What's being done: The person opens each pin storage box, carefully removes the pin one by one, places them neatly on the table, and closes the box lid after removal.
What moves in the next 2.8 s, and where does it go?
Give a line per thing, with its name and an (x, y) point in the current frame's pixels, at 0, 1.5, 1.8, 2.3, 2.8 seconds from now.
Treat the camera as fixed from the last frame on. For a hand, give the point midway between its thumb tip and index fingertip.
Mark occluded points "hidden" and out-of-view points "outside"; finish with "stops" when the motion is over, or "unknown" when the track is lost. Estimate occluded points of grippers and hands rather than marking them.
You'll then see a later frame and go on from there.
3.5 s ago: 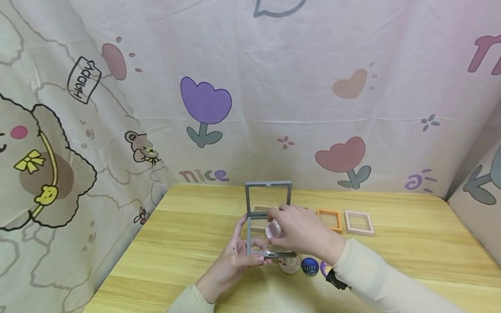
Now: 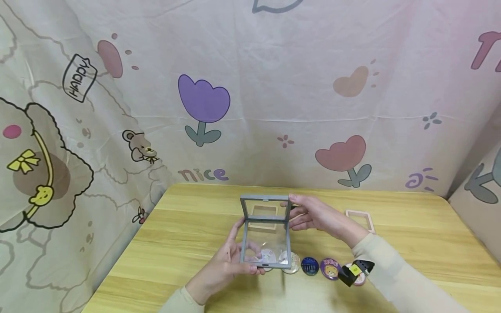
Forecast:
left hand: (245, 242) (250, 236) (249, 236) (251, 233) (249, 237)
right hand: (281, 203) (283, 230) (282, 232) (276, 239) (268, 244)

